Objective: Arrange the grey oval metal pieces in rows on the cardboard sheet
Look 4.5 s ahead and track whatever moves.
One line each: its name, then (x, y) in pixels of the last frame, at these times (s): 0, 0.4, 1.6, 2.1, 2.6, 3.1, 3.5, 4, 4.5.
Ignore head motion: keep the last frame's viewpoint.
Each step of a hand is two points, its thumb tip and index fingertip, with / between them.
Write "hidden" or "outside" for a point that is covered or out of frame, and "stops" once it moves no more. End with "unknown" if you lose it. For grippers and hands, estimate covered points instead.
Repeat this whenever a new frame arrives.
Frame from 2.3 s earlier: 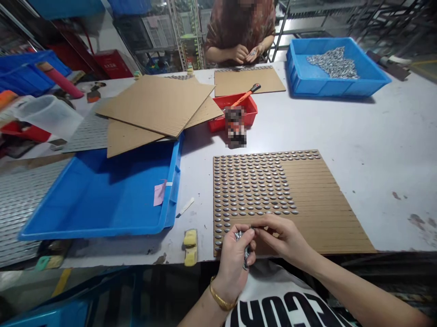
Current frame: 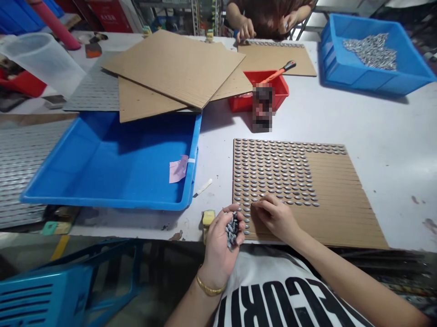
handful of grey oval metal pieces: (232, 230) (240, 234) (243, 230) (241, 228) (248, 233) (255, 232) (265, 235) stops
grey oval metal piece: hidden hidden hidden hidden hidden (268, 216) (278, 219) (276, 206) (273, 203)
left hand: (233, 213)/(236, 208) (242, 215)/(245, 212) (244, 210)/(249, 211) (241, 210)/(244, 211) (251, 216)/(249, 215) (263, 215)/(258, 216) (273, 216)/(271, 222) (266, 219)/(265, 217) (260, 214)/(264, 216)
right hand: (260, 208)/(253, 208) (261, 209)/(253, 208) (281, 216)/(271, 212) (271, 210)/(261, 207) (270, 214)/(263, 211) (272, 220)/(267, 218) (283, 224)/(275, 221) (284, 211)/(278, 210) (278, 208)/(272, 210)

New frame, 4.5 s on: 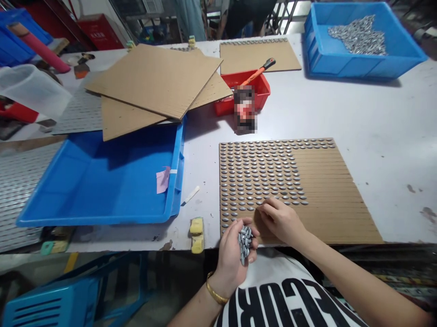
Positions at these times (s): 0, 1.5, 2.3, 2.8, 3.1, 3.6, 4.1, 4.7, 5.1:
handful of grey oval metal pieces: (245, 243) (257, 239) (259, 243) (258, 241) (258, 238) (247, 226) (250, 231) (258, 237) (257, 235)
grey oval metal piece: hidden (273, 226) (268, 207) (269, 207) (271, 206) (271, 206) (271, 206) (271, 206) hidden
grey oval metal piece: hidden hidden hidden hidden (265, 222) (280, 214) (279, 211) (275, 207) (274, 207)
left hand: (243, 221)/(248, 222) (270, 225)/(266, 229) (266, 224)/(263, 229) (263, 224)/(263, 219) (267, 222)/(262, 225) (249, 207)/(252, 211) (251, 211)/(252, 210) (261, 217)/(266, 215) (264, 218)/(264, 215)
right hand: (265, 211)/(260, 213) (281, 230)/(273, 230) (276, 211)/(269, 212) (276, 210)/(270, 213) (276, 224)/(270, 222) (290, 221)/(284, 218) (291, 215)/(282, 214) (288, 212)/(278, 211) (281, 177)/(269, 171)

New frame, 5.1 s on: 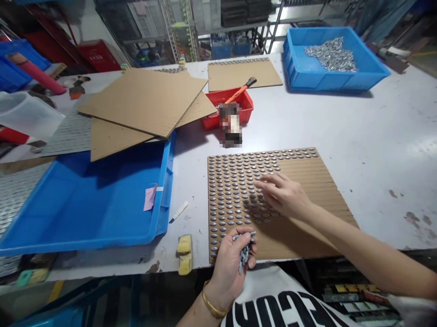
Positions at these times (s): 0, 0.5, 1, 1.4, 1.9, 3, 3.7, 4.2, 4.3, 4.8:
handful of grey oval metal pieces: (244, 253) (233, 245) (240, 237) (260, 252) (266, 257) (266, 259) (270, 251) stops
grey oval metal piece: hidden hidden hidden (271, 234) (274, 238) (277, 219) stops
grey oval metal piece: hidden hidden hidden hidden hidden hidden (284, 239) (286, 217) stops
left hand: (250, 235)/(251, 232) (238, 227)/(239, 226) (248, 222)/(246, 219) (269, 231)/(266, 233) (269, 235)/(273, 236) (272, 240)/(270, 236) (282, 239)/(278, 239) (268, 231)/(270, 231) stops
right hand: (266, 191)/(255, 185) (244, 131)/(228, 128) (260, 194)/(249, 187) (282, 240)/(271, 237) (288, 245)/(277, 240) (282, 223)/(278, 224) (295, 247)/(287, 247) (296, 224)/(285, 221) stops

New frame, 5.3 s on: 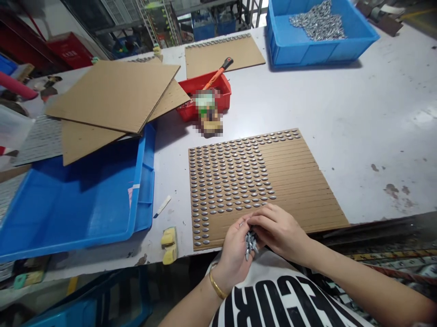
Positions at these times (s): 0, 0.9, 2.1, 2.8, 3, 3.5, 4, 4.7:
handful of grey oval metal pieces: (251, 243) (257, 241) (245, 229) (248, 240) (243, 241) (226, 246) (187, 254) (185, 266)
grey oval metal piece: hidden (259, 221) (275, 205) (273, 201) (273, 202) stops
grey oval metal piece: hidden hidden hidden hidden hidden (237, 227) (227, 233) (211, 222)
left hand: (252, 220)/(257, 215) (258, 221)/(265, 223) (247, 212)/(252, 213) (252, 218)/(256, 219) (251, 221)/(250, 220) (234, 229)/(235, 229) (188, 232)/(195, 234) (185, 245)/(193, 240)
right hand: (259, 227)/(249, 224) (268, 225)/(261, 227) (286, 208)/(277, 207) (283, 205)/(274, 205) (277, 212)/(268, 208) (243, 231)/(237, 229) (230, 235)/(227, 237) (215, 224)/(214, 226)

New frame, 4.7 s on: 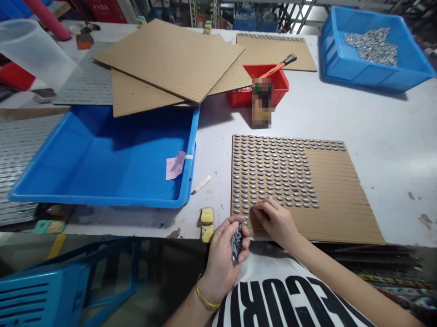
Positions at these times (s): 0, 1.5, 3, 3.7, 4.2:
handful of grey oval metal pieces: (236, 243) (250, 234) (259, 239) stops
grey oval metal piece: hidden (267, 228) (265, 206) stops
grey oval metal piece: hidden hidden (269, 222) (272, 207) (274, 206)
left hand: (237, 223)/(242, 220) (266, 228)/(260, 230) (265, 220)/(265, 226) (267, 224)/(265, 222) (269, 218)/(266, 224)
right hand: (259, 210)/(255, 212) (275, 232)/(270, 233) (278, 230)/(274, 234) (282, 214)/(271, 211) (284, 223)/(276, 221)

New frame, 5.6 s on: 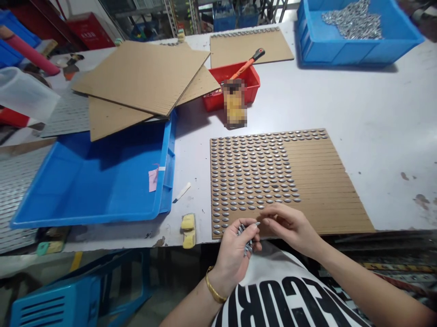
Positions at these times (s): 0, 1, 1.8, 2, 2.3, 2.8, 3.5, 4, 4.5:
handful of grey oval metal pieces: (246, 238) (256, 241) (260, 232) (261, 232) (268, 237) (269, 234) (280, 235) (284, 238) (282, 240)
grey oval metal piece: (257, 223) (270, 205) (275, 205) (275, 205) (275, 205) (275, 205) hidden hidden hidden
grey oval metal piece: hidden hidden (285, 212) (280, 206) stops
grey oval metal piece: hidden hidden hidden hidden hidden (283, 223) (292, 213) (289, 203) (289, 202)
left hand: (256, 226)/(255, 224) (262, 222)/(264, 222) (261, 213)/(265, 215) (259, 214)/(264, 213) (269, 219)/(270, 219) (280, 221)/(276, 221) (282, 216)/(287, 219) (290, 220)/(291, 221) (287, 223)/(290, 221)
right hand: (268, 221)/(261, 217) (279, 212)/(271, 210) (294, 218)/(286, 217) (293, 212)/(282, 209) (290, 213)/(279, 209) (297, 226)/(287, 221) (306, 220)/(295, 216) (299, 211)/(289, 206) (298, 207)/(294, 210)

